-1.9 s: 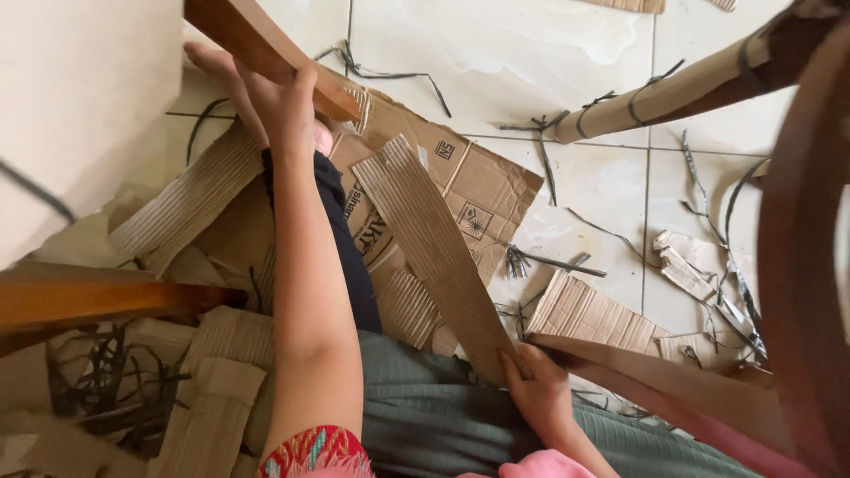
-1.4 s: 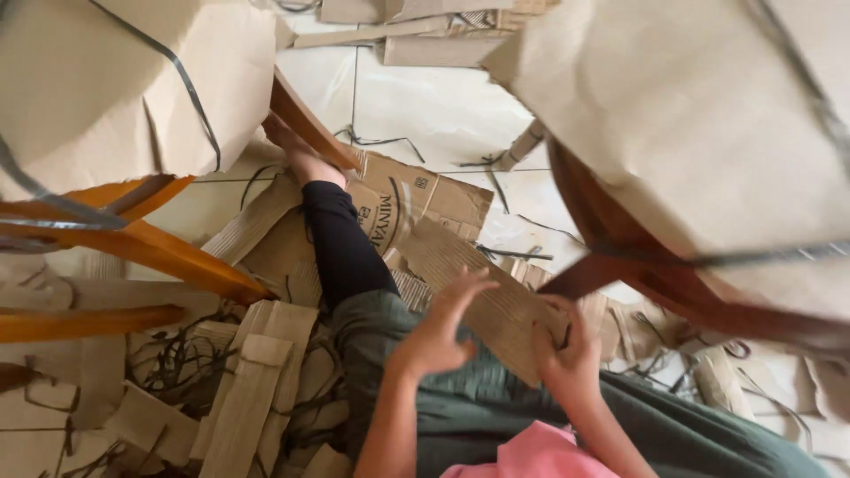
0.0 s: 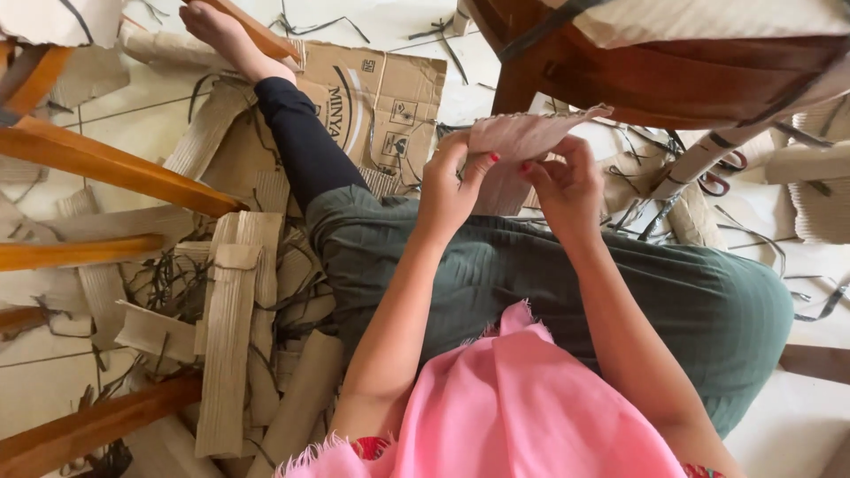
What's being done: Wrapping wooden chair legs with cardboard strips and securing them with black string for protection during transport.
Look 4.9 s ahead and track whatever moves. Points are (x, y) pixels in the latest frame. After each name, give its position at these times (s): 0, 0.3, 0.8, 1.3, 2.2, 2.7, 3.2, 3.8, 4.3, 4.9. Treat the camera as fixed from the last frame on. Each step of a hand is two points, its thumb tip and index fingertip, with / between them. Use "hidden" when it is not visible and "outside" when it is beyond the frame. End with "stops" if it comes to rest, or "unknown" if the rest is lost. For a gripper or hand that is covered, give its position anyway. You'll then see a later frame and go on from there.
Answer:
corrugated cardboard strip: (511, 157) (503, 166) (487, 163) (472, 169) (515, 159) (516, 154) (515, 148) (523, 144) stops
black string: hidden hidden hidden hidden hidden hidden (535, 215) (615, 189) (582, 209) (544, 199)
left hand: (498, 154)/(488, 140) (494, 151)/(482, 138) (466, 161)/(459, 158) (434, 160)/(419, 151) (492, 171)/(491, 154) (498, 172)/(456, 140) (526, 172)/(465, 134) (534, 202)/(485, 179) (603, 206)/(601, 201) (525, 163)/(544, 170)
right hand: (528, 167)/(546, 144) (529, 176)/(553, 154) (500, 228)/(504, 226) (567, 215)/(588, 192) (508, 201)/(519, 206) (571, 216)/(576, 201) (542, 215)/(545, 215) (625, 200)/(621, 200) (570, 242)/(571, 220) (581, 228)/(573, 228)

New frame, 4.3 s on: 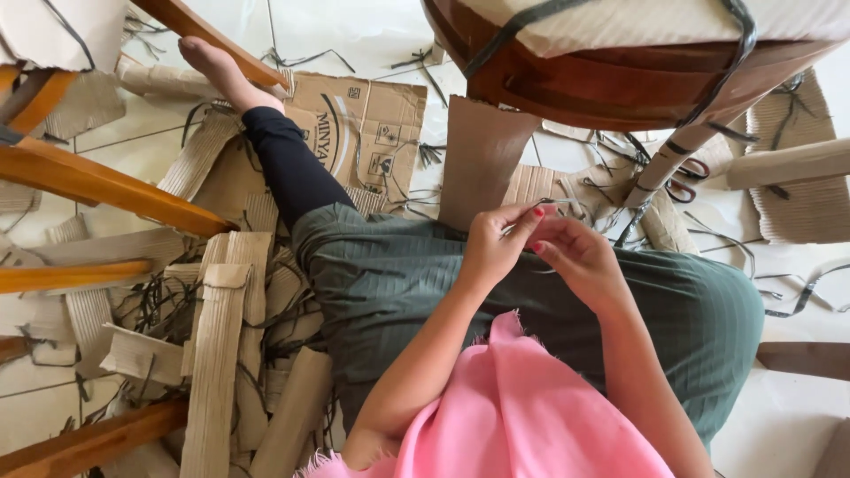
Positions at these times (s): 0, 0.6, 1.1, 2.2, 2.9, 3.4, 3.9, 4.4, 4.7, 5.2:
corrugated cardboard strip: (478, 162) (478, 162) (478, 162) (452, 121) (449, 116) (461, 122) (458, 138) (446, 123) (439, 121) (426, 127)
black string: (538, 216) (504, 209) (500, 201) (533, 117) hidden hidden (492, 127) (450, 100) (456, 110) (462, 107)
left hand: (554, 211)/(554, 208) (482, 176)/(500, 182) (476, 169)/(490, 184) (488, 119)/(445, 95) (491, 124)/(452, 103) (461, 120)/(454, 104) (449, 87)/(423, 47) (435, 90)/(430, 85) (442, 90)/(424, 122) (440, 116)/(425, 155)
right hand: (531, 247)/(530, 228) (541, 236)/(534, 237) (540, 218)/(536, 211) (530, 121)/(536, 119) (504, 106)/(504, 93) (528, 94)/(510, 102) (516, 101)/(499, 107) (506, 106)/(496, 95) (485, 120)/(505, 89) (452, 118)/(444, 100)

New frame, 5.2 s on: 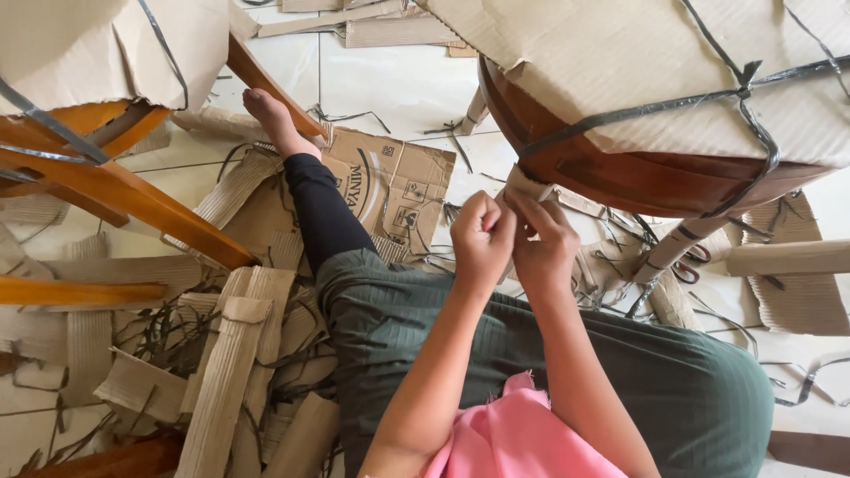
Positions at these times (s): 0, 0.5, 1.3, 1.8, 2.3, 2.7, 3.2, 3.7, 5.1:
corrugated cardboard strip: (513, 219) (513, 225) (500, 231) (503, 216) (514, 223) stops
black string: (519, 199) (526, 197) (492, 188) (534, 241) (553, 229) (523, 227) (549, 214) (542, 206) (520, 203)
left hand: (503, 205)/(488, 237) (504, 216)/(516, 198) (460, 199)/(461, 203) (537, 236)/(540, 240) (523, 198)/(532, 200) (531, 208)/(537, 209) (534, 201)/(546, 202) (529, 192)/(539, 210) (490, 209)/(490, 203)
right hand: (510, 207)/(508, 192) (530, 204)/(513, 211) (519, 197)/(512, 191) (512, 211)/(518, 204) (527, 204)/(528, 210) (514, 219)/(520, 211) (595, 225)/(570, 232) (546, 217)/(556, 206) (526, 203)/(536, 199)

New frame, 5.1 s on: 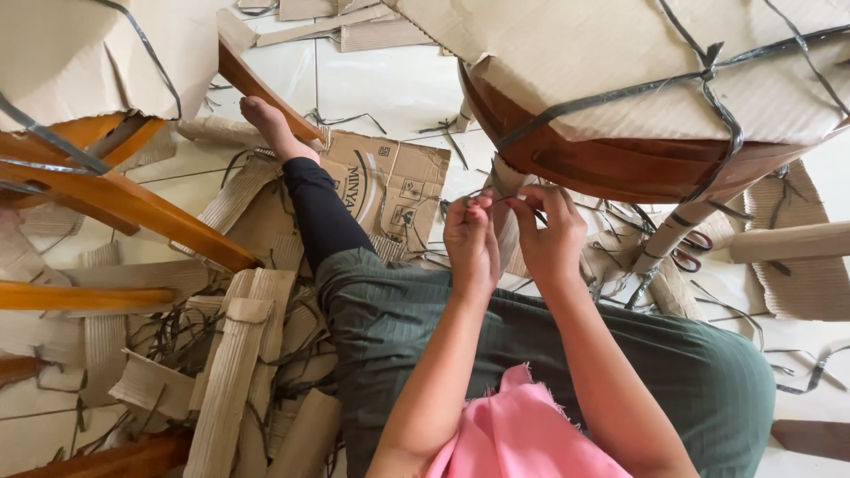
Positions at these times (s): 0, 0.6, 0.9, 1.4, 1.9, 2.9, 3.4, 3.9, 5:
black string: (505, 198) (493, 182) (507, 189) (478, 205) (520, 198) (509, 202) (508, 204) (509, 206) (513, 218)
left hand: (477, 205)/(477, 200) (466, 171)/(467, 162) (466, 172)/(466, 157) (501, 191)/(503, 191) (506, 190)/(510, 189) (501, 207)/(499, 178) (509, 235)/(496, 193) (508, 211)/(482, 185) (432, 265)/(438, 251)
right hand: (511, 198)/(520, 193) (526, 212)/(527, 214) (524, 199)/(525, 199) (509, 196)/(512, 200) (506, 207)/(508, 210) (515, 209)/(512, 206) (512, 205)/(510, 206) (521, 207)/(513, 210) (512, 311)/(509, 302)

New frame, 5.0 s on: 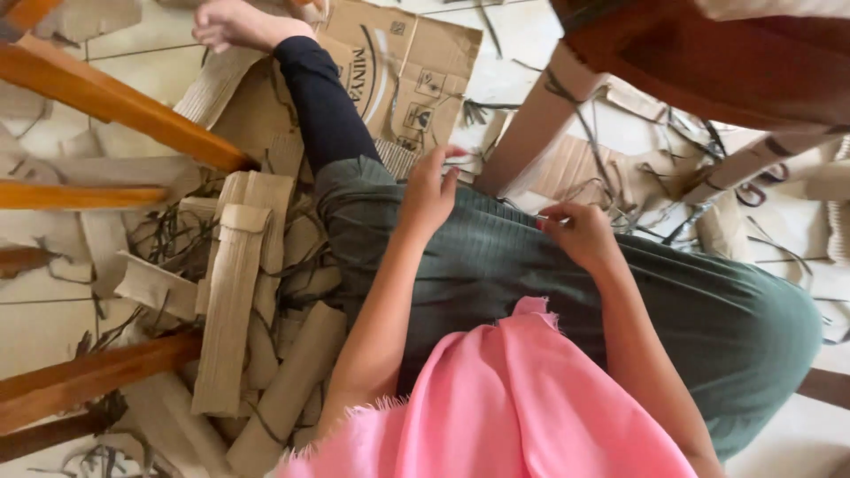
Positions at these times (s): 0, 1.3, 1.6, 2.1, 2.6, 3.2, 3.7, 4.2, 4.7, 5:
black string: (511, 206) (480, 192) (510, 208) (551, 215) (553, 245) (591, 240) (616, 129) (603, 132) (539, 192) (552, 194)
left hand: (458, 171)/(467, 155) (486, 184)/(491, 188) (516, 202)/(519, 201) (515, 197)/(518, 191) (522, 196)/(525, 193) (485, 187)/(487, 174) (494, 119)/(504, 119) (472, 84)/(491, 74) (538, 183)/(554, 176) (544, 188)/(553, 190)
right hand: (546, 227)/(544, 216) (507, 217)/(504, 213) (539, 236)/(536, 225) (594, 240)/(588, 238) (581, 260)/(578, 246) (698, 245)/(696, 240) (615, 132)/(613, 123) (600, 128)/(591, 120) (551, 218)/(539, 209) (545, 209)/(529, 203)

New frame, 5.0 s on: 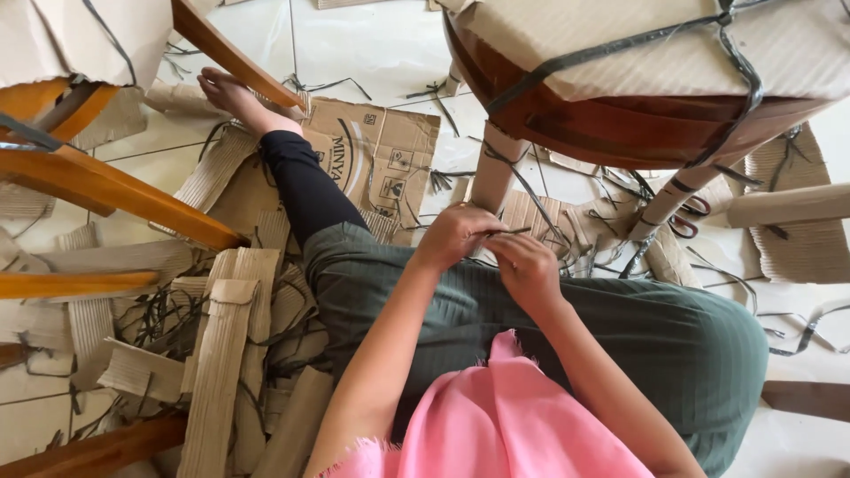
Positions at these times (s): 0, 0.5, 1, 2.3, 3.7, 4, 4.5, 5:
black string: (502, 232) (488, 230) (491, 221) (490, 205) (496, 201) (492, 208) (493, 221) (492, 211)
left hand: (496, 229)/(503, 230) (492, 233)/(494, 239) (492, 208)/(491, 207) (452, 202)/(462, 213) (496, 208)/(486, 210) (491, 206)/(484, 207) (495, 214)/(484, 211) (490, 212)/(487, 213)
right hand: (498, 244)/(483, 241) (499, 229)/(493, 219) (491, 230)/(483, 226) (525, 196)/(526, 202) (524, 200)/(529, 202) (503, 242)/(503, 241) (506, 223)/(512, 215) (498, 223)/(500, 216)

